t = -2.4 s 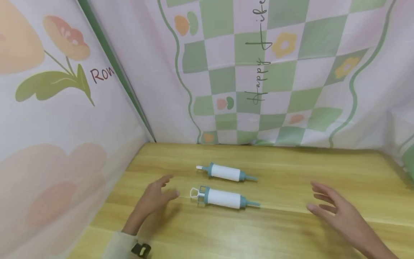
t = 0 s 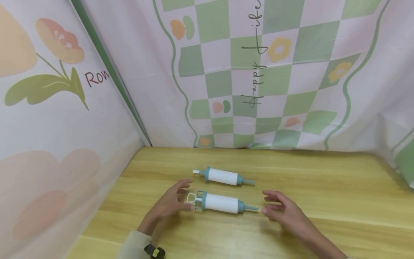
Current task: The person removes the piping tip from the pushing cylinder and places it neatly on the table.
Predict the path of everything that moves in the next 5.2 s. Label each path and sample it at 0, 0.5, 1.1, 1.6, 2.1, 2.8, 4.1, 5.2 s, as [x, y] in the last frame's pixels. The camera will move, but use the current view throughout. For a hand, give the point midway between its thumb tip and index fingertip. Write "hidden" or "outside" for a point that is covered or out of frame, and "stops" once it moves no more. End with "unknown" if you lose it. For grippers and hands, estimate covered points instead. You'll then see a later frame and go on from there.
left hand: [201, 193] [202, 192] [205, 192] [209, 192] [214, 194] [215, 197] [213, 197] [212, 200]
right hand: [271, 200] [269, 200] [265, 202] [262, 202] [258, 202] [255, 203] [249, 204] [248, 205]

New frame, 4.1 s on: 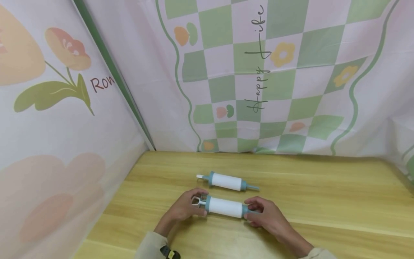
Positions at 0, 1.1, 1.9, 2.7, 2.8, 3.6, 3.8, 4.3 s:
white pushing cylinder with ring plunger: [223, 207] [223, 207] [224, 205] [225, 200] [226, 200] [227, 198] [227, 197] [227, 194]
teal screw collar: [245, 211] [245, 211] [247, 208] [250, 203] [250, 202] [253, 201] [253, 199] [253, 195]
long teal piping tip: [254, 212] [254, 213] [257, 209] [261, 205] [262, 205] [265, 202] [265, 201] [265, 196]
left hand: [216, 202] [216, 205] [217, 202] [218, 199] [218, 199] [219, 195] [220, 194] [219, 191]
right hand: [253, 210] [252, 211] [253, 207] [256, 202] [257, 202] [260, 199] [260, 197] [261, 192]

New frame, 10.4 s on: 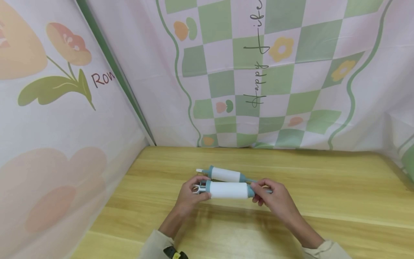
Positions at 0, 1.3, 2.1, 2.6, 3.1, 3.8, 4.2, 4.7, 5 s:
long teal piping tip: [267, 191] [256, 192] [261, 192] [263, 191] [265, 191] [262, 194] [262, 195] [267, 191] [267, 191]

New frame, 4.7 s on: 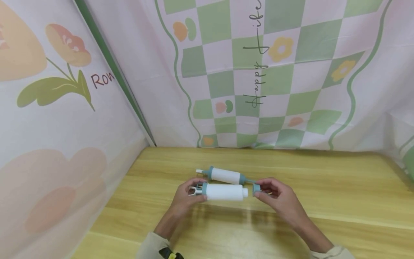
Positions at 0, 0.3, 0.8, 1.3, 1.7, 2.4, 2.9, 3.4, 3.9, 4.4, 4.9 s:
white pushing cylinder with ring plunger: [222, 192] [225, 199] [223, 201] [224, 205] [225, 206] [224, 206] [227, 209] stops
teal screw collar: [257, 189] [257, 189] [257, 190] [256, 190] [257, 190] [255, 191] [254, 191] [254, 191] [253, 190] [250, 193] [249, 193]
long teal piping tip: [267, 192] [267, 192] [267, 193] [266, 193] [267, 193] [264, 193] [264, 193] [263, 193] [263, 193] [259, 193] [258, 193]
left hand: [215, 189] [217, 194] [217, 198] [218, 201] [218, 202] [217, 203] [218, 202] [217, 196] [221, 189] [236, 193] [247, 195]

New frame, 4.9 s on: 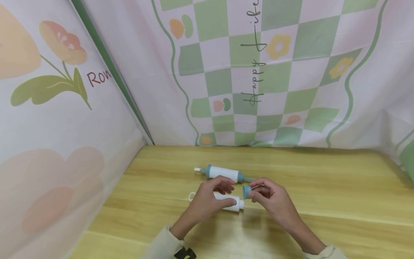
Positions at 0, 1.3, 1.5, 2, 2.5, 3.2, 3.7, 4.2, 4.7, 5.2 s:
teal screw collar: [247, 191] [237, 188] [235, 188] [237, 188] [237, 189] [237, 191] [238, 190] [237, 190] [238, 190] [245, 189]
long teal piping tip: [256, 191] [245, 192] [243, 191] [245, 190] [245, 191] [243, 192] [244, 191] [243, 190] [244, 192] [237, 191]
right hand: [257, 190] [259, 190] [257, 191] [259, 192] [258, 191] [255, 193] [254, 192] [249, 190] [248, 190] [254, 189]

